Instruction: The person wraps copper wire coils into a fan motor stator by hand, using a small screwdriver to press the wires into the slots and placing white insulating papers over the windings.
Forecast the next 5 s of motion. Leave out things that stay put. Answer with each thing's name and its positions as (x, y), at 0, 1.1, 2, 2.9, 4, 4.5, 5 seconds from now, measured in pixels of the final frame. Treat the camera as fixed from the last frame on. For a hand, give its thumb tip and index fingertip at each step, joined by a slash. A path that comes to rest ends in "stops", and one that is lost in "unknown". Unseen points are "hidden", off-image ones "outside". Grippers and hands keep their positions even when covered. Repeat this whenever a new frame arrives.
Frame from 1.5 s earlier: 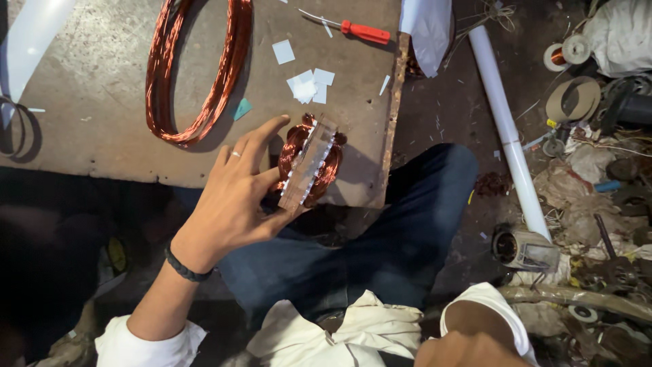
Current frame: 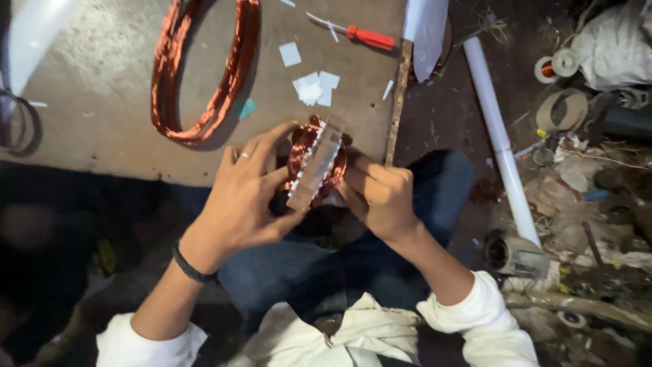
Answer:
square stator with copper windings: (317, 165) (317, 164) (322, 154) (326, 156) (323, 152) (330, 156) (342, 156)
left hand: (302, 215)/(306, 168) (334, 238)/(284, 139) (299, 156)/(294, 119) (298, 150)/(302, 117) (304, 156)/(305, 120) (332, 177)/(299, 118) (383, 117)/(345, 85)
right hand: (339, 183)/(341, 172) (344, 179)/(347, 171) (340, 179)/(341, 167) (339, 178)/(340, 168) (338, 198)/(334, 182) (374, 207)/(373, 198) (344, 196)/(337, 182)

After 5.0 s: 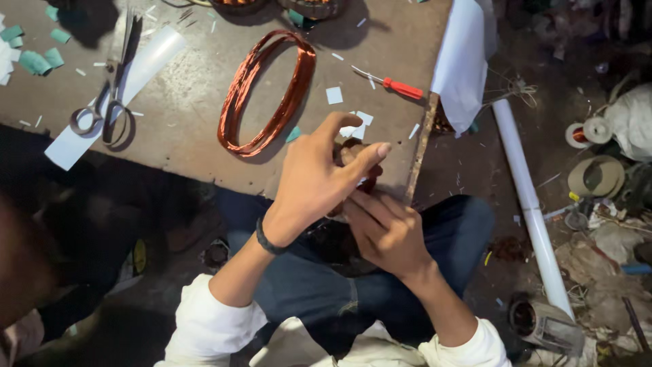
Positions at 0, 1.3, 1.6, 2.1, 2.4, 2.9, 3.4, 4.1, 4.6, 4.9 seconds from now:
square stator with copper windings: (351, 178) (344, 167) (347, 167) (346, 167) (341, 166) (336, 162) (356, 175) (374, 183) (374, 187) (376, 189)
left hand: (384, 146)/(358, 120) (368, 131)/(352, 123) (369, 129)/(351, 121) (366, 125)/(350, 122) (364, 122)/(348, 123) (350, 108)/(345, 127) (390, 152)/(375, 148) (408, 168)/(388, 159) (408, 175)/(388, 164) (413, 184)/(396, 168)
right hand: (351, 216)/(346, 202) (384, 196)/(390, 179) (362, 204)/(371, 179) (356, 208)/(360, 187) (353, 202)/(346, 181) (357, 203)/(335, 180) (375, 213)/(352, 200) (368, 219)/(357, 206) (382, 223)/(366, 208) (390, 222)/(368, 205)

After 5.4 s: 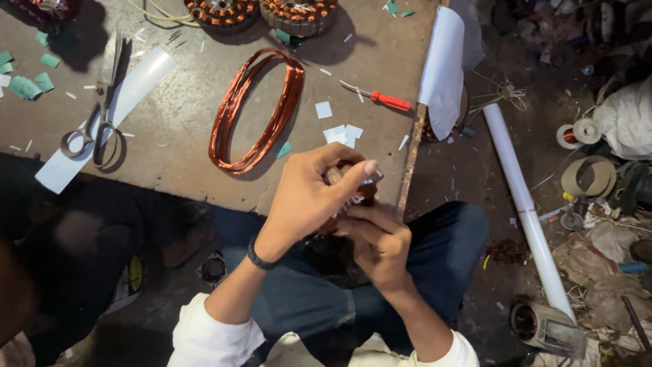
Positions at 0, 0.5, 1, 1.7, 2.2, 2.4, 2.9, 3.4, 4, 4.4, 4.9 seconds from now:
square stator with copper windings: (348, 194) (344, 193) (355, 201) (340, 193) (345, 197) (350, 200) (360, 205) (357, 220) (330, 207) stops
left hand: (371, 168)/(364, 166) (366, 163)/(361, 162) (385, 188)/(370, 177) (363, 161)/(356, 161) (369, 167)/(362, 166) (376, 177)/(365, 173) (390, 199)/(372, 185) (384, 231)/(386, 183) (344, 175)/(350, 173) (337, 169)/(348, 167) (341, 176)/(353, 173)
right hand: (350, 232)/(339, 221) (357, 221)/(345, 214) (378, 231)/(359, 217) (354, 229)/(335, 214) (346, 225)/(342, 217) (351, 229)/(348, 220) (370, 229)/(366, 223) (405, 238)/(394, 223) (360, 232)/(352, 218) (340, 240)/(332, 222) (335, 232)/(326, 221)

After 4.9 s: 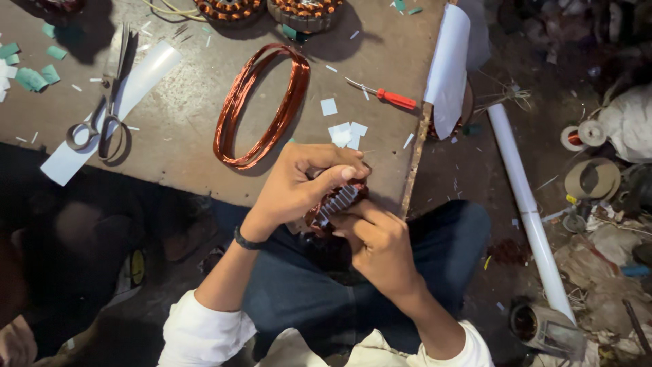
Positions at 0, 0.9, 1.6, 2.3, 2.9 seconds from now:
square stator with copper windings: (334, 200) (334, 200) (344, 205) (352, 203) (342, 195)
left hand: (351, 170)/(362, 168) (347, 168)/(356, 167) (358, 166)/(360, 166) (360, 271)/(335, 215) (353, 255)/(324, 219)
right hand: (342, 227)/(333, 216) (368, 220)/(365, 209) (376, 253)/(400, 208) (359, 241)/(358, 210) (348, 261)/(350, 199)

